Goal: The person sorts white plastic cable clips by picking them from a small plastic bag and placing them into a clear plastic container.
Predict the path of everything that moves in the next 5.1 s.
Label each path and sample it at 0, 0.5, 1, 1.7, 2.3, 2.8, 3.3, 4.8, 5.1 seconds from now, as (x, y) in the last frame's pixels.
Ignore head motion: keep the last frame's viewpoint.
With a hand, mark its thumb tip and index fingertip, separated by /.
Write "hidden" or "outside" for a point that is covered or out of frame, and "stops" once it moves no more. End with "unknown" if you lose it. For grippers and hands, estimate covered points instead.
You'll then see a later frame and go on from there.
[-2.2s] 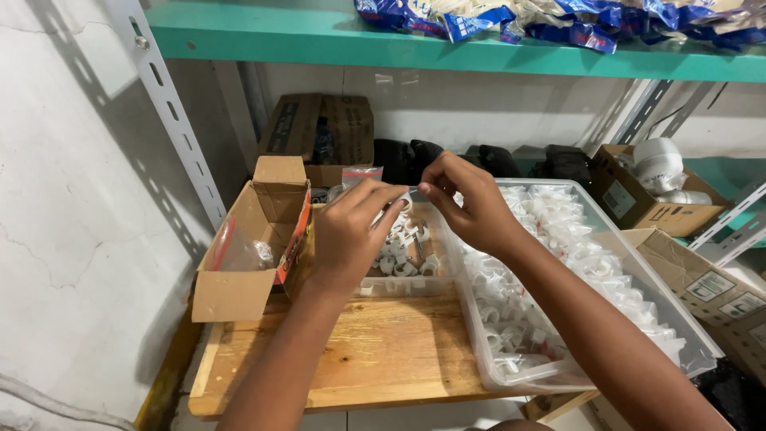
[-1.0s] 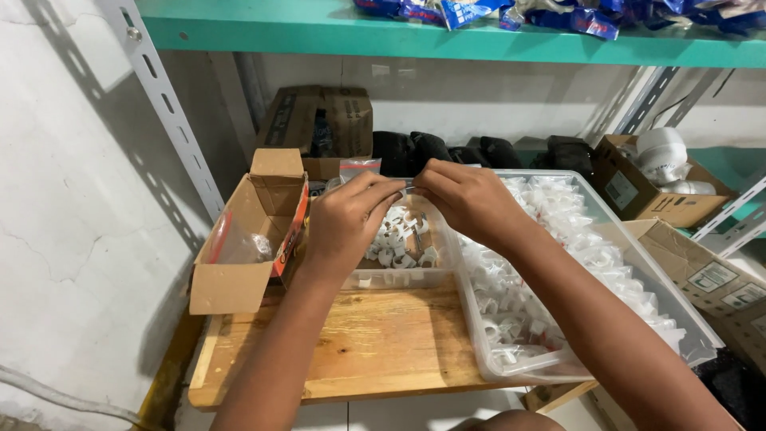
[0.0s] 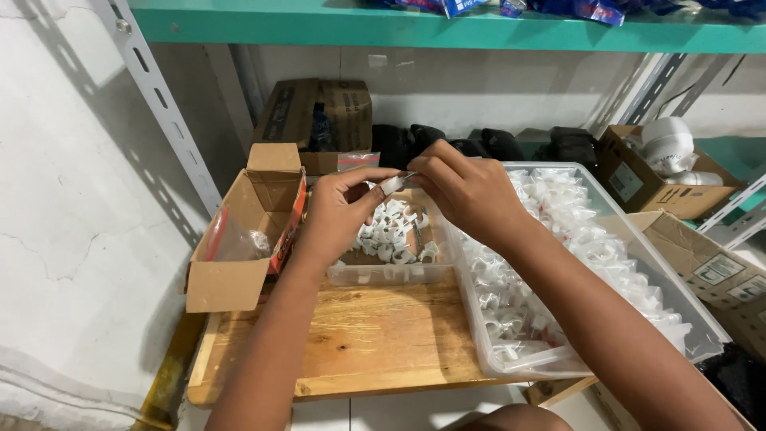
white cable clip with nail: (391, 184) (395, 192) (414, 162) (421, 156) (412, 163) (404, 180) hidden hidden hidden
small clear zip bag with red seal: (358, 164) (358, 164) (361, 178) (387, 187) (392, 197) (397, 202) (399, 200) (407, 194) (406, 195)
left hand: (385, 188)/(394, 175) (402, 192)/(404, 178) (357, 197)/(351, 161) (378, 184)/(367, 166) (397, 186)/(387, 178) (400, 186)/(391, 178) (400, 183)/(393, 174) (406, 178)/(401, 164) (393, 169)/(394, 166)
right hand: (416, 170)/(420, 174) (427, 170)/(421, 190) (433, 165)/(442, 171) (443, 154)/(444, 163) (431, 155)/(431, 168) (433, 170)/(428, 185) (417, 173)/(412, 186) (429, 159)/(428, 156) (427, 162)/(428, 162)

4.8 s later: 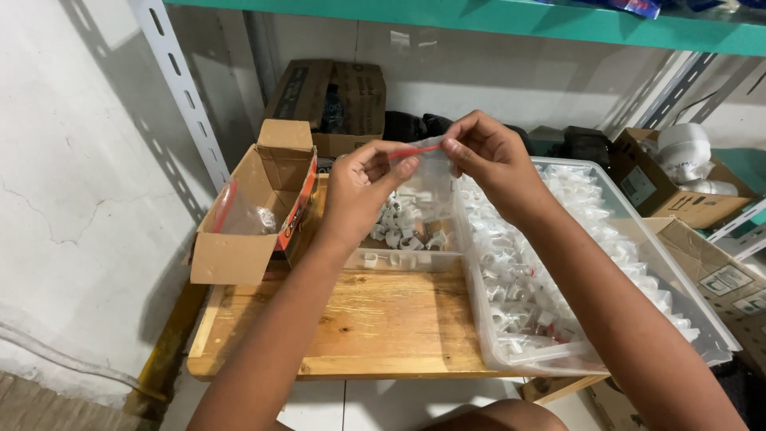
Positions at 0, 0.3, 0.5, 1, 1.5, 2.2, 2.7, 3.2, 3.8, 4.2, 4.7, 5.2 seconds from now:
small clear zip bag with red seal: (423, 176) (420, 177) (419, 179) (414, 181) (422, 185) (430, 184) (424, 173) (411, 146) (422, 160) (419, 158) (420, 163) (422, 165)
left hand: (422, 160)/(417, 145) (409, 150)/(410, 147) (407, 153)/(411, 153) (401, 151)/(410, 154) (417, 169)/(416, 171) (420, 162)/(426, 171) (416, 171)/(414, 162) (386, 143)/(356, 126) (422, 184)/(410, 146) (419, 177)/(408, 153) (421, 178)/(410, 159) (423, 174)/(412, 166)
right hand: (446, 143)/(445, 140) (443, 146)/(444, 147) (443, 148)/(447, 149) (438, 153)/(434, 160) (435, 158)/(436, 158) (434, 161)/(434, 162) (441, 141)/(451, 153) (421, 186)/(426, 151) (429, 176)/(426, 140) (432, 169)/(428, 145) (433, 166)/(431, 154) (428, 167)/(428, 158)

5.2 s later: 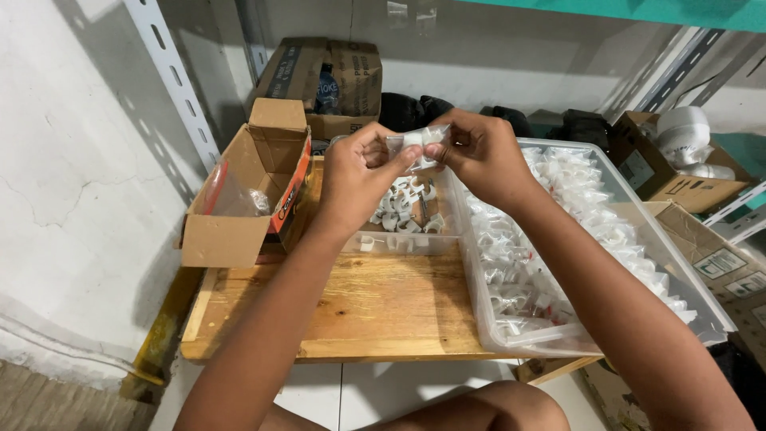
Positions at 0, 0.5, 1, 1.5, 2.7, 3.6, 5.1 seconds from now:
small clear zip bag with red seal: (419, 144) (416, 145) (414, 146) (415, 144) (410, 144) (442, 148) (548, 133)
left hand: (420, 152)/(409, 145) (418, 148)/(409, 144) (415, 148)/(406, 144) (416, 146)/(407, 142) (418, 146)/(407, 144) (430, 157)/(426, 137) (525, 138)/(517, 133)
right hand: (426, 145)/(425, 136) (425, 144)/(424, 136) (427, 145)/(425, 136) (425, 144)/(423, 138) (424, 142)/(425, 140) (449, 142)/(448, 130) (537, 146)/(558, 121)

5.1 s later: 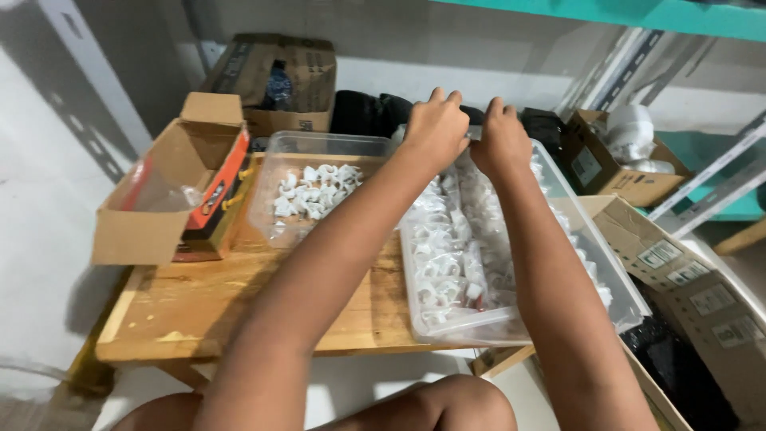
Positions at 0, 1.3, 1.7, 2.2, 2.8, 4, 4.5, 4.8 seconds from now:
small clear zip bag with red seal: (473, 135) (402, 179) stops
small clear zip bag with red seal: (162, 189) (327, 146) (363, 155) (317, 147) (311, 187) (311, 184) (305, 179) (305, 173)
left hand: (461, 140)/(453, 135) (334, 149)/(327, 137) (374, 160)/(374, 140) (306, 173)/(305, 165) (339, 205)/(324, 138) (343, 201)/(317, 141) (336, 196)/(311, 131) (327, 202)/(309, 130)
right hand: (475, 147)/(492, 121) (366, 172)/(367, 162) (366, 150)/(371, 146) (343, 164)/(350, 142) (311, 193)/(311, 177) (340, 170)/(327, 165) (326, 174)/(326, 170) (331, 159)/(330, 167)

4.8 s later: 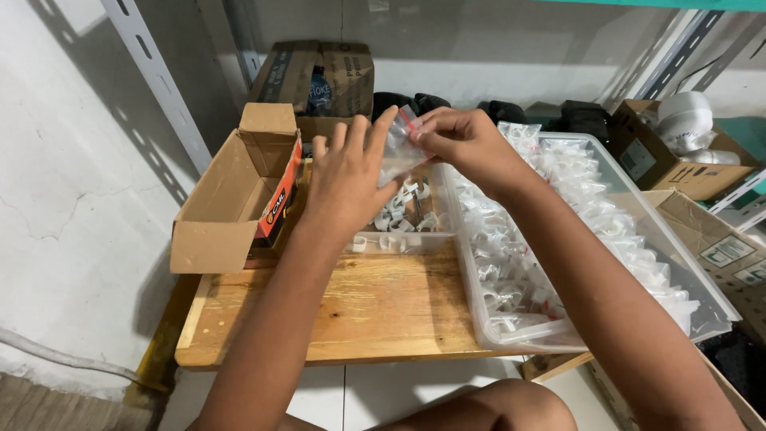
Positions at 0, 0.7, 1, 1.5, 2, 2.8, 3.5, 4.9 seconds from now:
small clear zip bag with red seal: (402, 146) (374, 164) (375, 176) (393, 183) stops
white cable clip with nail: hidden hidden hidden hidden (418, 139) (402, 141) (406, 138) (395, 145)
left hand: (403, 181)/(392, 111) (380, 181)/(361, 140) (381, 194)/(368, 156) (393, 194)/(389, 160) (404, 157)/(409, 128) (404, 146)/(406, 126) (406, 148)/(404, 131) (396, 132)/(400, 134)
right hand: (414, 138)/(411, 145) (421, 197)/(422, 191) (427, 197)/(426, 197) (428, 201)/(426, 200) (424, 132)/(417, 128) (410, 132)/(412, 145) (419, 129)/(419, 144) (406, 139)/(408, 145)

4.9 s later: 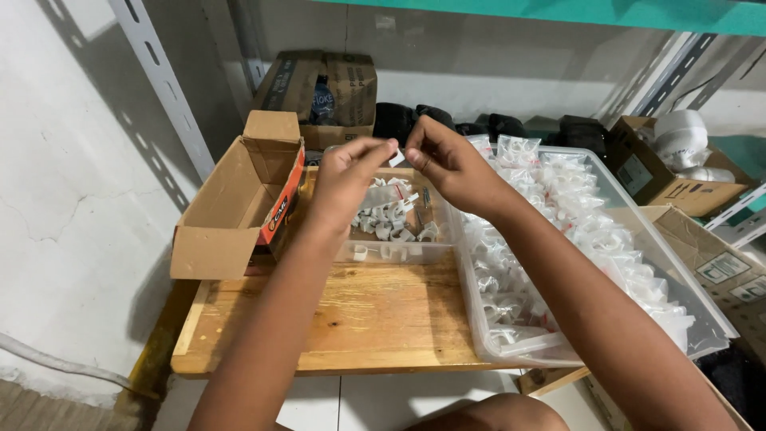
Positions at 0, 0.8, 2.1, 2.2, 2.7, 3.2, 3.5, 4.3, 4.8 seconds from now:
white cable clip with nail: (396, 157) (419, 141) (401, 143) (404, 142) (402, 139) (415, 137) (407, 142) (406, 142) (414, 139)
left hand: (397, 144)/(401, 146) (428, 169)/(390, 121) (392, 140)/(378, 125) (395, 146)/(398, 136) (400, 137)/(377, 149) (419, 161)/(422, 163) (409, 159)/(392, 156) (407, 146)/(406, 144) (406, 156)/(419, 149)
right hand: (407, 151)/(409, 157) (429, 124)/(428, 132) (417, 136)/(418, 145) (419, 131)/(419, 140) (420, 139)/(428, 148) (430, 128)/(440, 137) (424, 128)/(427, 143) (419, 134)/(422, 144) (430, 125)/(431, 137)

